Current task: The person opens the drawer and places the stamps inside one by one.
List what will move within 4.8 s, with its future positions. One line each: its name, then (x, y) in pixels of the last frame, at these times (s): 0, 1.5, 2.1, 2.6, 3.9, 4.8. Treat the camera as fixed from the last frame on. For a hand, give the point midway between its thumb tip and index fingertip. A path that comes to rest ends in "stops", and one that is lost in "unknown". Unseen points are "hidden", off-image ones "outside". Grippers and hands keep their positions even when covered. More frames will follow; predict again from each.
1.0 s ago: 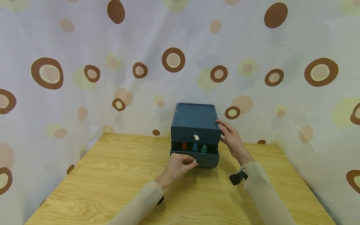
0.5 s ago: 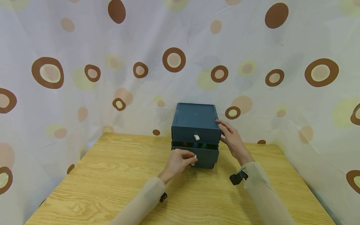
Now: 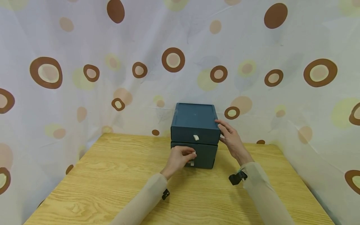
left hand: (200, 152) (192, 141) (180, 127) (181, 119) stops

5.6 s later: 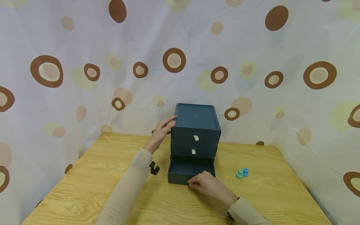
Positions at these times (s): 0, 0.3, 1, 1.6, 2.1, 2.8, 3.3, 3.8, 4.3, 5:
right hand: (193, 183) (192, 184) (192, 184) (196, 177) (208, 164) (222, 160) (233, 157) (241, 155) (247, 165) (246, 169)

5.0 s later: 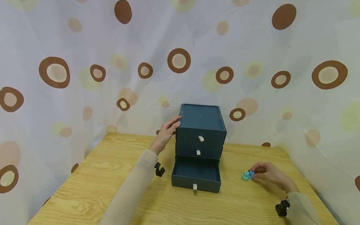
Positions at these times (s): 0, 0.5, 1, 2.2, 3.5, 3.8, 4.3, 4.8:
blue stamp: (251, 175) (253, 173) (251, 162) (219, 165) (203, 166) (198, 168) (193, 167) (190, 168)
right hand: (252, 171) (253, 168) (252, 158) (221, 161) (204, 163) (200, 164) (195, 163) (192, 164)

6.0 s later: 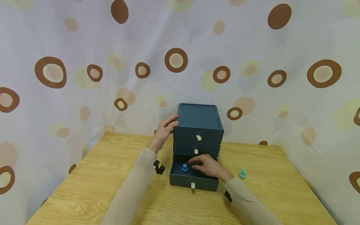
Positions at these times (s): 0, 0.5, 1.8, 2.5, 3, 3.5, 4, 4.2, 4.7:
mint green stamp: (243, 174) (243, 174) (243, 174) (243, 174) (243, 174) (243, 176) (242, 175) (242, 174) (236, 169)
right hand: (194, 163) (200, 160) (222, 156) (235, 159) (242, 167) (246, 172) (246, 172) (245, 171) (238, 165)

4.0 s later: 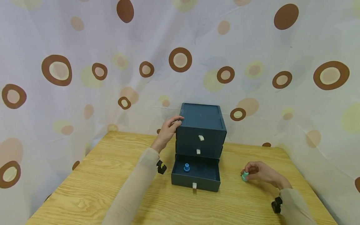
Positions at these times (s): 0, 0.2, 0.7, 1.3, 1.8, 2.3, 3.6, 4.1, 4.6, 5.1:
mint green stamp: (245, 176) (244, 176) (239, 170) (228, 168) (221, 166) (214, 166) (201, 167) stops
right hand: (248, 174) (248, 172) (240, 166) (231, 164) (224, 161) (217, 162) (203, 164) stops

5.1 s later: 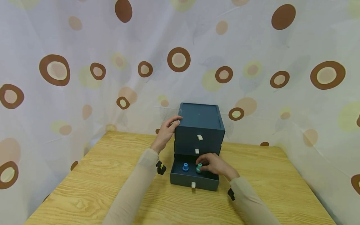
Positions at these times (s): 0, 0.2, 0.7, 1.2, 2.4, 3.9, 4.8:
right hand: (201, 164) (201, 164) (202, 162) (203, 161) (197, 177) (195, 180) (196, 173)

